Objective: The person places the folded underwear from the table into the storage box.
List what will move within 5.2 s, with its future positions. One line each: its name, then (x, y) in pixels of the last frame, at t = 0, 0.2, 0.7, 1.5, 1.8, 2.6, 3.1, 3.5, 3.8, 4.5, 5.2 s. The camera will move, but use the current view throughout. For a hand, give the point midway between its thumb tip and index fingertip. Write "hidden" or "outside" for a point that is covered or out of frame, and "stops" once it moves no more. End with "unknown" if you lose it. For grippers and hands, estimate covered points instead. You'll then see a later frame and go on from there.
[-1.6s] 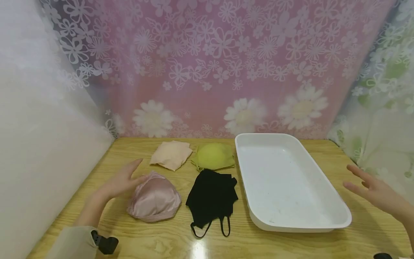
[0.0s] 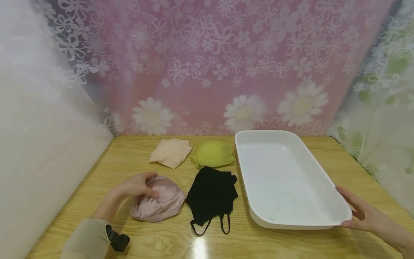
pink satin bra: (158, 199) (159, 198) (160, 199) (164, 200) (165, 198) (170, 160) (202, 136) (234, 121) (263, 116) (307, 141) (289, 176)
left hand: (164, 182) (162, 181) (163, 185) (167, 188) (166, 184) (164, 149) (194, 125) (225, 110) (252, 105) (296, 128) (287, 162)

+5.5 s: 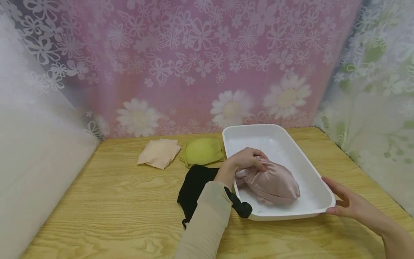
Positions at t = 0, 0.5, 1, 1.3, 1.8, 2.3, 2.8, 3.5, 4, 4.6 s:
pink satin bra: (270, 181) (267, 191) stops
black bra: (193, 188) (193, 188) (193, 188) (193, 188) (193, 188) (193, 188) (193, 188) (196, 194) (201, 194) (195, 181)
left hand: (271, 166) (268, 174) (262, 163) (252, 153) (223, 144) (206, 159) (201, 174) (202, 175) (205, 177) (196, 162)

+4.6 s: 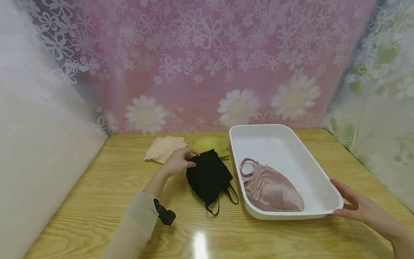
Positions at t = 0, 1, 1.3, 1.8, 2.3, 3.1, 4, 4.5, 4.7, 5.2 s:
black bra: (210, 176) (234, 131) (249, 130) (263, 141) (264, 146) (267, 154) (263, 153) stops
left hand: (203, 160) (220, 121) (236, 122) (251, 134) (252, 138) (253, 140) (224, 127) (209, 135) (207, 138) (207, 143)

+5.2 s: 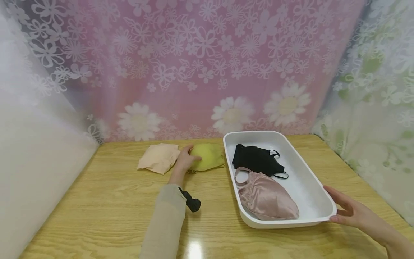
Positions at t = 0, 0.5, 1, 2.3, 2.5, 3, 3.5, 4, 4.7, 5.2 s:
yellow-green bra: (205, 157) (205, 158) (204, 156) (208, 132) (213, 132) (236, 133) (253, 140) (256, 151) (259, 157) (255, 158)
left hand: (201, 150) (197, 153) (197, 153) (200, 128) (205, 127) (228, 127) (244, 133) (250, 143) (248, 145) (240, 134)

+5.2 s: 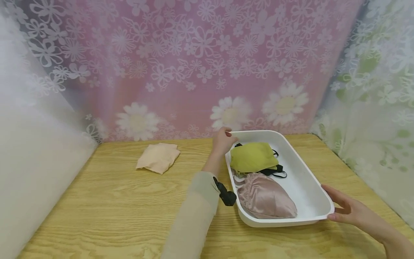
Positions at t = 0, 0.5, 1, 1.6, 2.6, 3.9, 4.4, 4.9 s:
peach folded underwear: (158, 158) (158, 158) (158, 158) (158, 158) (160, 156) (157, 153) (173, 145) (187, 141)
left hand: (239, 133) (218, 131) (189, 133) (160, 142) (158, 152) (153, 145) (169, 136) (184, 131)

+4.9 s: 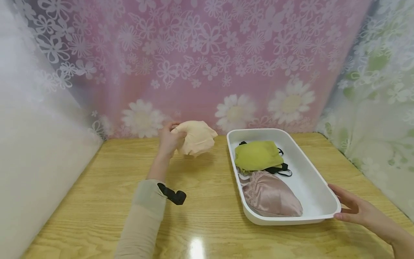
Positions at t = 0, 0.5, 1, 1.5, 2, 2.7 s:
peach folded underwear: (195, 137) (215, 140) (241, 145) (267, 162) (272, 183) (273, 192)
left hand: (189, 128) (208, 128) (233, 131) (259, 144) (267, 165) (266, 174)

